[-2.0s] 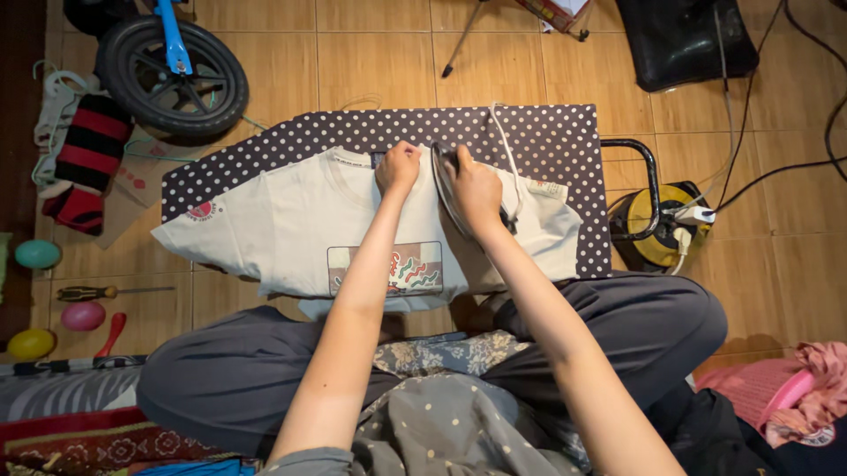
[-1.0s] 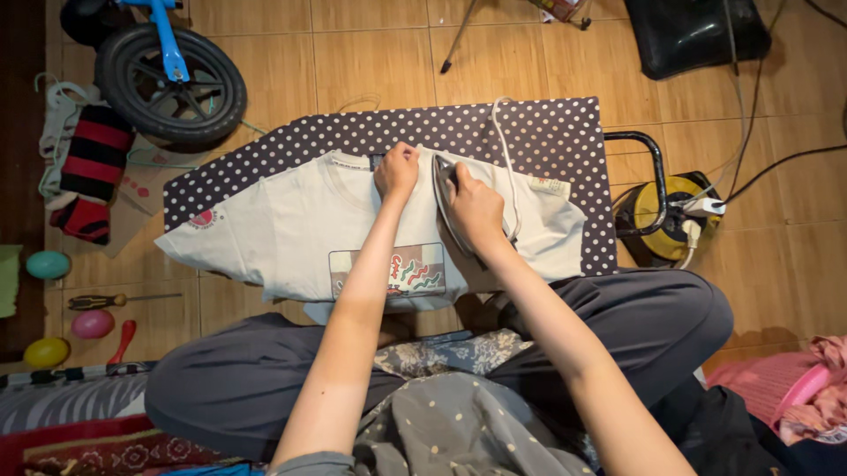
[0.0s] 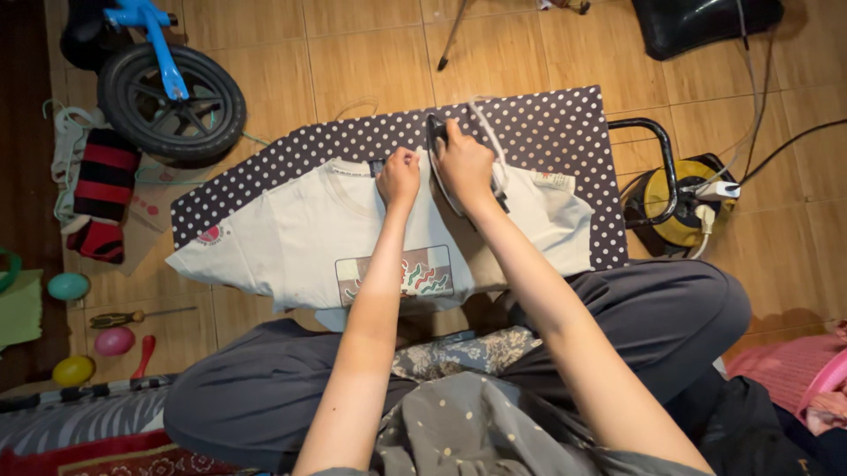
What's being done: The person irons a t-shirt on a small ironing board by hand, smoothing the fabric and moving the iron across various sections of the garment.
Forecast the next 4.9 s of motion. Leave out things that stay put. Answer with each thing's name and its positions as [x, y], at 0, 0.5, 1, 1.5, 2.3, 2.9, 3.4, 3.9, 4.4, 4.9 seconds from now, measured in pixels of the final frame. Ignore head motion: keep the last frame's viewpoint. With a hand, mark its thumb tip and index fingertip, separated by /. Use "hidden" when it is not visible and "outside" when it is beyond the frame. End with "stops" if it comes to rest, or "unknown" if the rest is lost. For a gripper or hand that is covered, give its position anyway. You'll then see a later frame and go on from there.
black clothes iron: [458, 168] [471, 182] [463, 210] [460, 171] [476, 209] [490, 150] [449, 246] [442, 217] [430, 197] [356, 232]
left hand: [417, 158]/[412, 161] [420, 157]/[416, 160] [420, 157]/[417, 160] [419, 157]/[418, 160] [303, 234]/[292, 220] [281, 239]/[260, 223] [258, 232]/[235, 218] [239, 232]/[225, 225] [268, 234]/[250, 208] [266, 235]/[247, 212]
right hand: [439, 142]/[450, 127] [453, 154]/[464, 136] [447, 181]/[459, 167] [443, 143]/[458, 137] [460, 180]/[471, 165] [477, 115]/[497, 104] [426, 257]/[445, 232] [413, 225]/[437, 203] [397, 204]/[424, 186] [323, 236]/[344, 214]

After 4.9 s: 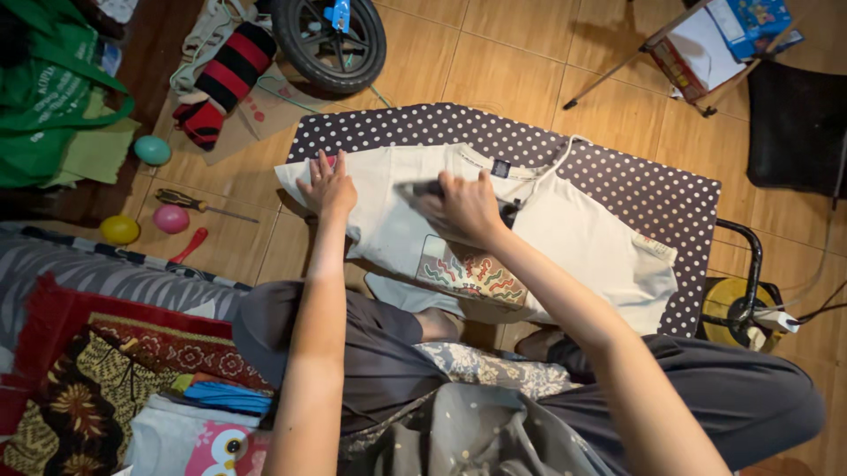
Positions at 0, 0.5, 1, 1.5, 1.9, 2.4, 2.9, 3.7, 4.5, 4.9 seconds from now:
black clothes iron: [454, 208] [454, 195] [484, 224] [560, 237] [537, 211] [543, 201] [561, 200] [533, 196] [525, 186] [523, 187]
right hand: [423, 200]/[450, 188] [422, 192]/[448, 178] [451, 222]/[477, 210] [532, 233]/[560, 224] [506, 208]/[534, 198] [512, 188]/[540, 183] [534, 186]/[563, 180] [502, 188]/[531, 178] [493, 178]/[522, 169] [490, 177]/[520, 169]

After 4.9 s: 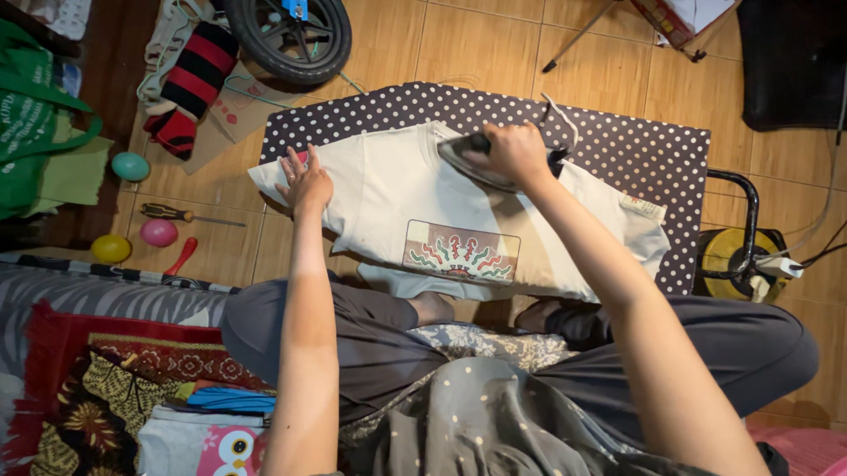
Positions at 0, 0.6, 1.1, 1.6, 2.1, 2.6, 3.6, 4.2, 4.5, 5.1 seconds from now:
black clothes iron: [500, 161] [493, 158] [524, 156] [540, 141] [509, 189] [543, 156] [507, 160] [506, 161] [520, 184] [604, 153]
right hand: [465, 155]/[495, 143] [461, 152]/[485, 137] [494, 132]/[522, 121] [511, 125]/[540, 115] [482, 194]/[507, 176] [510, 147]/[542, 139] [476, 155]/[502, 140] [474, 158]/[500, 141] [492, 184]/[517, 169] [582, 149]/[613, 137]

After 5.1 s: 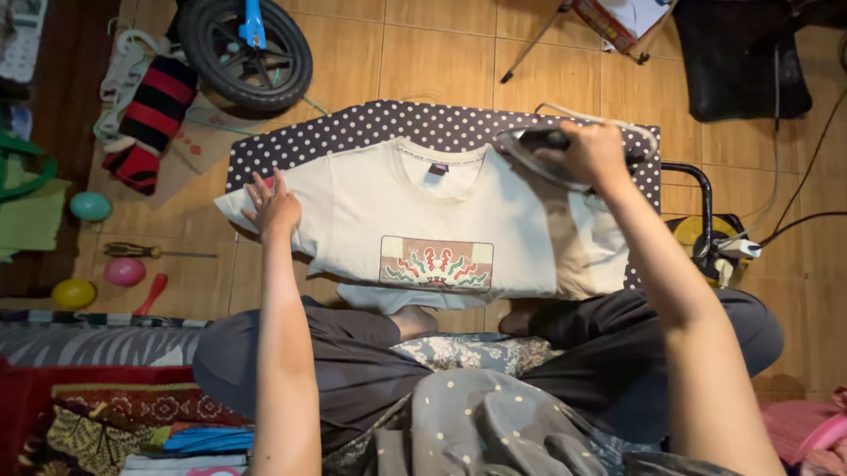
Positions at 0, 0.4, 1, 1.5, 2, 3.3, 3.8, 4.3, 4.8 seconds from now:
black clothes iron: [562, 159] [609, 169] [612, 166] [612, 166] [624, 175] [484, 185] [483, 181] [474, 185] [447, 180]
cream printed t-shirt: [434, 226] [436, 229] [438, 232] [497, 235] [527, 235] [504, 227] [511, 224] [512, 221] [506, 220]
left hand: [291, 194]/[275, 169] [292, 193]/[282, 184] [292, 190]/[286, 188] [386, 163]/[381, 159] [383, 185]/[360, 159] [366, 205]/[365, 207] [360, 203]/[358, 205] [358, 201]/[356, 201] [330, 193]/[328, 194]
right hand: [537, 157]/[564, 143] [583, 155]/[606, 142] [562, 223]/[570, 217] [640, 260]/[648, 266] [638, 183]/[669, 156] [451, 193]/[475, 170] [451, 193]/[470, 168] [445, 206]/[459, 178] [417, 199]/[434, 171]

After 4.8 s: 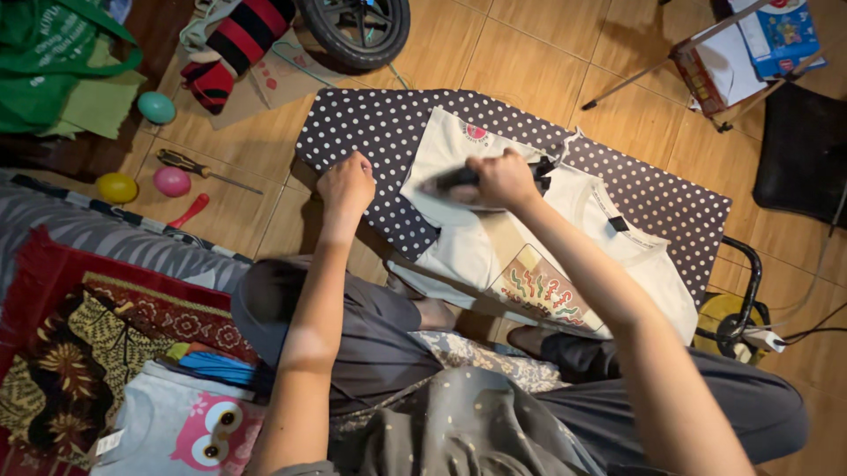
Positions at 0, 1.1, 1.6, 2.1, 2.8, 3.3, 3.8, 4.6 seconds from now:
black clothes iron: [484, 185] [500, 158] [516, 234] [531, 219] [524, 177] [511, 188] [503, 198] [471, 175]
cream printed t-shirt: [536, 243] [537, 242] [534, 252] [542, 255] [556, 255] [560, 257] [567, 253] [567, 253]
left hand: [367, 166]/[364, 167] [407, 191]/[391, 187] [403, 185]/[390, 181] [394, 190]/[385, 188] [397, 193]/[392, 194] [388, 195]/[387, 198] [385, 192]/[378, 194] [404, 199]/[390, 195]
right hand: [453, 197]/[478, 174] [468, 144]/[501, 137] [481, 231]/[511, 219] [501, 215]/[530, 203] [498, 162]/[527, 160] [486, 184]/[516, 173] [471, 210]/[498, 187] [440, 177]/[470, 162]

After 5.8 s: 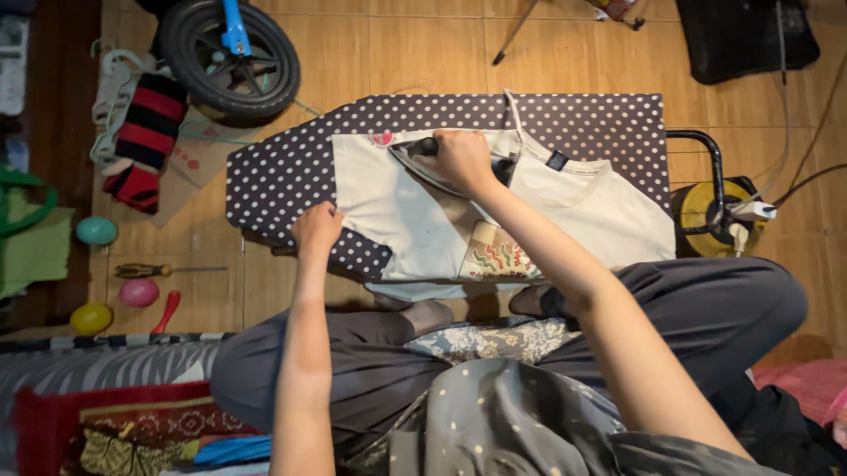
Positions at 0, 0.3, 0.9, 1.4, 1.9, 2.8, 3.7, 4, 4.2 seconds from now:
black clothes iron: [449, 165] [453, 228] [550, 135] [624, 146] [629, 151] stops
cream printed t-shirt: [495, 218] [494, 222] [476, 220] [457, 224] [451, 225] [435, 188] [431, 187] [437, 193] [439, 191]
left hand: [342, 214]/[333, 214] [341, 215]/[332, 215] [298, 230]/[291, 234] [297, 206]/[274, 186] [361, 183]/[354, 179] [378, 141]/[356, 112] [294, 213]/[285, 218] [311, 248]/[292, 250] [302, 199]/[286, 198]
right hand: [413, 164]/[440, 156] [427, 251]/[444, 222] [516, 126]/[545, 113] [598, 132]/[622, 115] [567, 212]/[571, 209] [498, 118]/[521, 80] [574, 216]/[570, 223] [578, 224]/[584, 226] [566, 232]/[581, 230]

